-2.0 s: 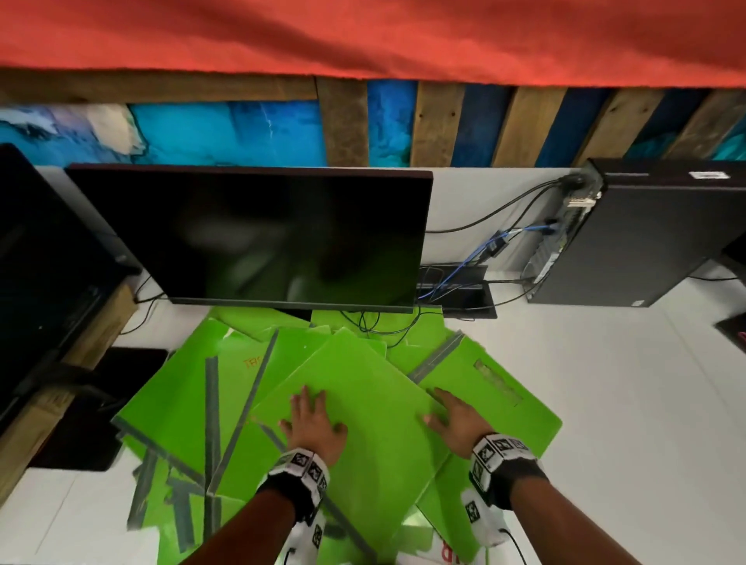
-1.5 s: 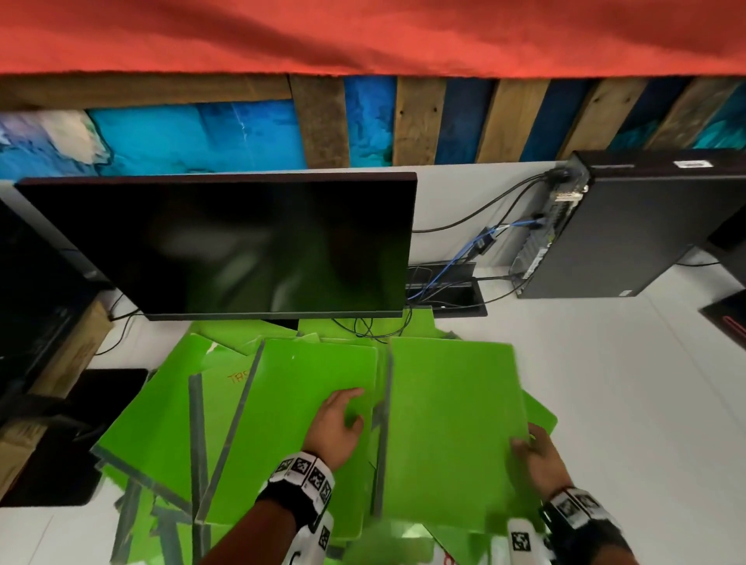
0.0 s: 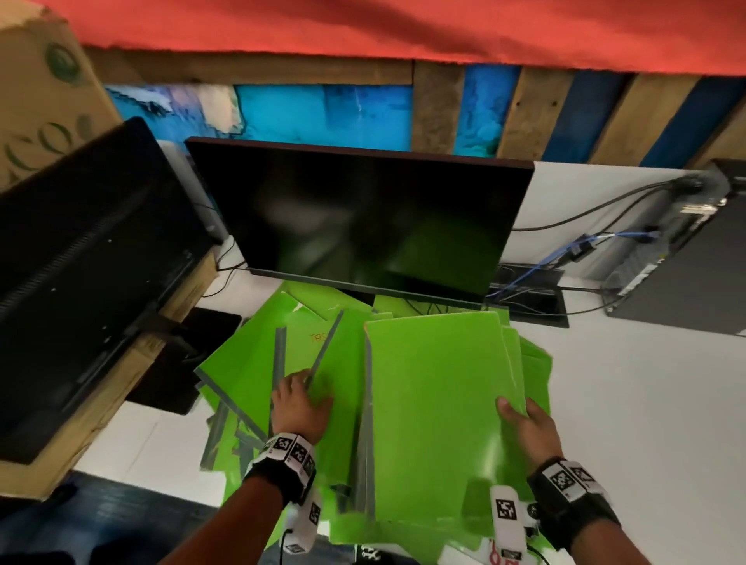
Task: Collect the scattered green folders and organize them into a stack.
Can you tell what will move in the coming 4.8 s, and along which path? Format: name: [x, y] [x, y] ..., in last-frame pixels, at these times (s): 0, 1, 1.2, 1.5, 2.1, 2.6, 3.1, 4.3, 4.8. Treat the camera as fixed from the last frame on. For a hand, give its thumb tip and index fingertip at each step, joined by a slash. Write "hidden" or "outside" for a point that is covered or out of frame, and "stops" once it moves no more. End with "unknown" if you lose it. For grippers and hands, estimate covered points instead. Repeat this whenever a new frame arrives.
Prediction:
stack of green folders: [438, 419] [415, 412] [427, 406] [431, 407] [412, 408] [402, 391] [433, 404] [353, 430] [267, 413]
green folder with orange writing: [300, 352] [300, 352] [311, 396] [320, 386] [303, 400] [293, 388] [329, 366] hidden hidden
green folder with grey spine: [247, 363] [247, 363] [247, 363] [247, 363] [247, 361] [253, 381] [280, 335] hidden hidden
green folder marked A: hidden hidden hidden hidden hidden hidden hidden [258, 403] [361, 395]
left hand: [333, 395]/[307, 375] [343, 417]/[353, 414] [313, 413]/[280, 401] [325, 418]/[296, 387] [301, 424]/[283, 421] [289, 398]/[283, 398] [322, 349]/[295, 359] [315, 411]/[311, 411] [212, 426]/[213, 422]
right hand: [499, 401]/[500, 401] [473, 397]/[487, 398] [480, 393]/[505, 398] [481, 389]/[506, 395] [457, 393]/[465, 394] [443, 376]/[460, 368] [483, 386]/[487, 378] [419, 402]/[424, 370] [381, 382]/[390, 352]

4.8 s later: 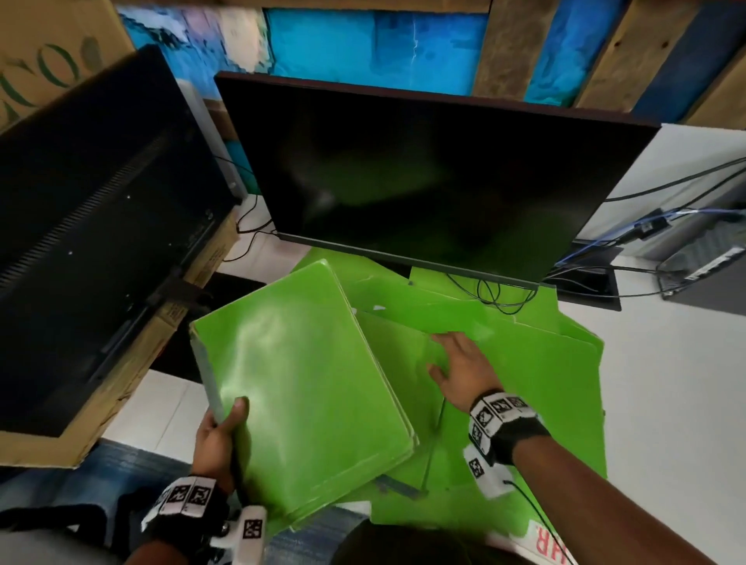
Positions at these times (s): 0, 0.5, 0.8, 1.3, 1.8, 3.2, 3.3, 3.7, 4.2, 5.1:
stack of green folders: [303, 390] [306, 397] [325, 388] [340, 400] [313, 394] [328, 415] [327, 414] [333, 399] [414, 421] [295, 393]
green folder marked A: [408, 379] [431, 383] [468, 398] [473, 405] [504, 443] [501, 438] [502, 434] [545, 375] [422, 425] hidden
plain green folder with grey spine: hidden hidden hidden hidden hidden hidden hidden hidden [558, 393] [527, 421]
left hand: [247, 403]/[248, 398] [257, 403]/[254, 407] [274, 388]/[269, 387] [288, 392]/[284, 390] [263, 392]/[260, 395] [277, 402]/[272, 407] [276, 402]/[272, 407] [284, 388]/[279, 389] [336, 383]/[351, 389] [252, 410]/[246, 396]
right hand: [427, 364]/[434, 332] [473, 406]/[489, 348] [514, 433]/[561, 397] [502, 384]/[526, 387] [573, 462]/[574, 456] [534, 421]/[545, 418] [542, 414]/[548, 400] [607, 355]/[605, 327] [471, 388]/[496, 360] [547, 410]/[612, 430]

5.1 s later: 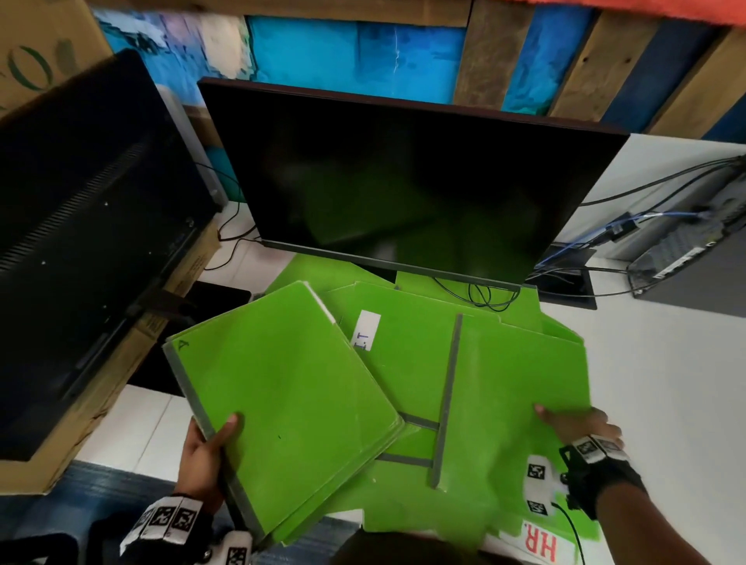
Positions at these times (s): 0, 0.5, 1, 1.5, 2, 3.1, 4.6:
stack of green folders: [283, 402] [263, 413] [264, 428] [275, 423] [334, 413] [375, 434] [339, 407]
plain green folder with grey spine: [513, 419] [487, 406] [432, 368] [475, 404] [507, 404] [382, 438] hidden
green folder with white IT label: [402, 355] [402, 355] [352, 326] [392, 322] [479, 298] hidden hidden
pair of plain green folders: hidden hidden hidden hidden hidden [483, 329] [481, 380]
left hand: [239, 421]/[233, 407] [215, 435]/[203, 420] [210, 452]/[198, 434] [224, 446]/[211, 429] [288, 418]/[278, 394] [342, 417]/[304, 396] [294, 404]/[288, 390]
right hand: [532, 408]/[594, 424] [498, 373]/[524, 332] [435, 332]/[435, 290] [489, 351]/[492, 324] [570, 373]/[561, 339] [422, 394]/[446, 367] [524, 408]/[530, 413]

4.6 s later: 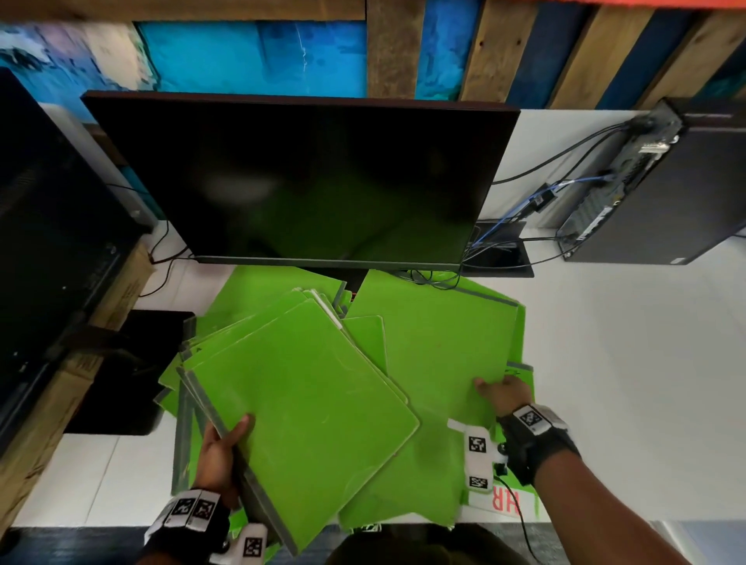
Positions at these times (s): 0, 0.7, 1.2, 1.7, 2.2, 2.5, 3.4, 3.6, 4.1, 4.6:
stack of green folders: [301, 414] [310, 414] [309, 413] [323, 410] [336, 420] [338, 418] [341, 422] [342, 422] [324, 425] [334, 419]
pair of plain green folders: [437, 361] [554, 352] [473, 316] [347, 400] [352, 419] [352, 417] [348, 420] [349, 420] [377, 368] [362, 361]
left hand: [252, 420]/[245, 406] [263, 413]/[256, 401] [264, 397]/[247, 382] [266, 416]/[256, 400] [273, 432]/[255, 403] [274, 425]/[261, 398] [280, 425]/[232, 398] [278, 424]/[230, 401] [264, 432]/[231, 401] [279, 427]/[249, 396]
right hand: [478, 380]/[485, 383] [646, 355]/[640, 335] [552, 280]/[545, 248] [352, 305]/[325, 281] [412, 362]/[462, 341] [399, 376]/[452, 350] [370, 389]/[419, 371] [364, 385]/[410, 378] [402, 326]/[407, 300] [361, 317]/[360, 282]

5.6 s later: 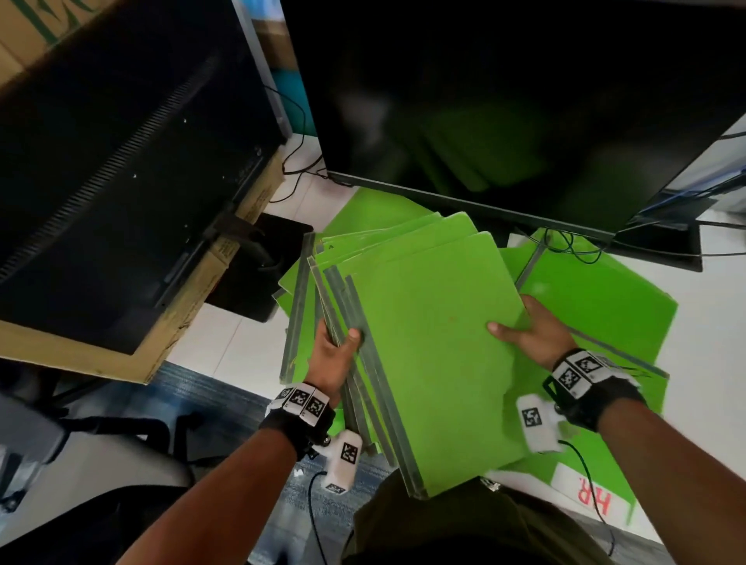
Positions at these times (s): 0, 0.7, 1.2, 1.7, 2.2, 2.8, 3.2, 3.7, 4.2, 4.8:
stack of green folders: [425, 355] [420, 349] [392, 338] [405, 339] [408, 353] [425, 354] [431, 346] [423, 367] [444, 369] [445, 363]
green folder with H.R. label: [589, 425] [589, 425] [576, 398] [582, 339] [587, 340] [627, 375] [745, 331] outside [469, 342] [467, 335]
left hand: [364, 320]/[328, 311] [390, 338]/[365, 304] [355, 329]/[332, 305] [359, 332]/[346, 313] [362, 339]/[346, 321] [379, 344]/[363, 326] [382, 336]/[367, 317] [390, 340]/[367, 311] [377, 351]/[368, 311] [390, 328]/[361, 309]
right hand: [485, 326]/[506, 302] [483, 316]/[499, 301] [616, 391]/[634, 418] [614, 292]/[642, 281] [601, 315]/[639, 286] [626, 351]/[676, 329] [708, 293]/outside [681, 242]/[669, 191] [459, 293]/[444, 239] [424, 288]/[426, 248]

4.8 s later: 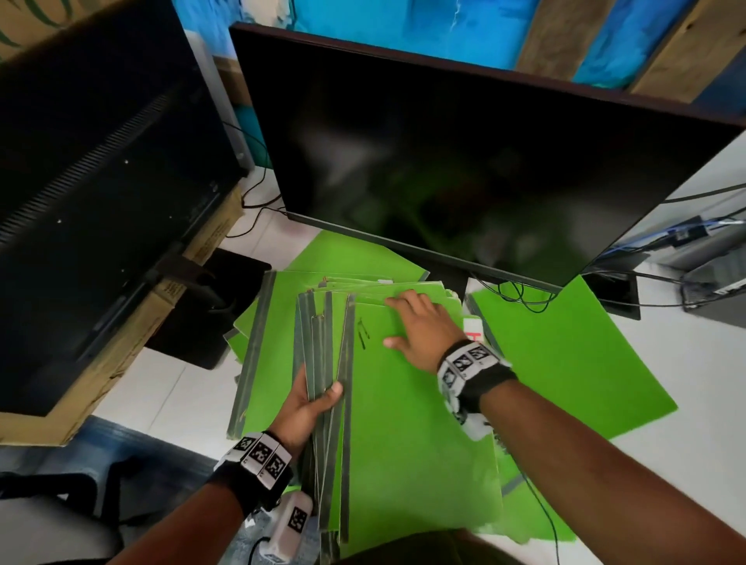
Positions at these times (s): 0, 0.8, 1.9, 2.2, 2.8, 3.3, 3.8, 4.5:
stack of green folders: [402, 419] [335, 397] [353, 393] [356, 392] [372, 376] [374, 375] [372, 374] [405, 412]
green folder with H.R. label: [414, 425] [341, 398] [357, 396] [360, 396] [375, 380] [380, 378] [379, 376] hidden
bright green folder with grey spine: [577, 355] [568, 375] [551, 405] [576, 411] [611, 430] [599, 430] [693, 417] [446, 441]
left hand: [345, 385]/[317, 357] [293, 393]/[271, 361] [296, 384]/[277, 357] [301, 384]/[280, 358] [324, 372]/[306, 352] [329, 377]/[311, 363] [334, 376]/[312, 360] [352, 412]/[340, 388]
right hand: [382, 339]/[385, 295] [555, 389]/[574, 360] [558, 356]/[590, 348] [600, 369]/[631, 364] [625, 382]/[643, 349] [589, 374]/[603, 346] [695, 370]/[712, 329] [471, 359]/[491, 346]

